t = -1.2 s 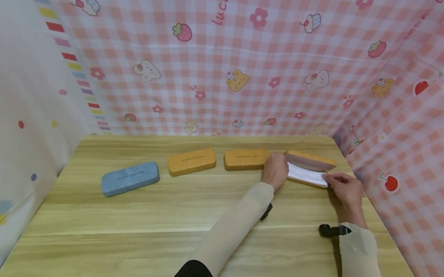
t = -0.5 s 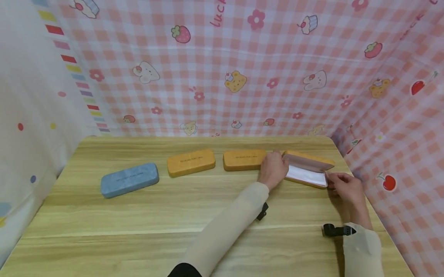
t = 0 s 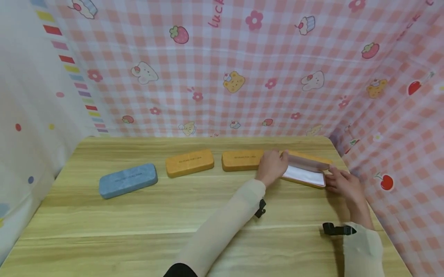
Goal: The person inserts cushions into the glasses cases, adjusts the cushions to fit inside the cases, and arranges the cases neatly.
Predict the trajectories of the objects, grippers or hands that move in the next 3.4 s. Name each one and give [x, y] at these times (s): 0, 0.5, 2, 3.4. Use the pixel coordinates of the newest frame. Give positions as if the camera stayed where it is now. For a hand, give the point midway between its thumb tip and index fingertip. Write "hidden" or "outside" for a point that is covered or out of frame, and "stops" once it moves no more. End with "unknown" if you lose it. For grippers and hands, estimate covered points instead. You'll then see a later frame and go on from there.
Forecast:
right hand: [324, 166] [323, 165] [318, 174] [320, 172]

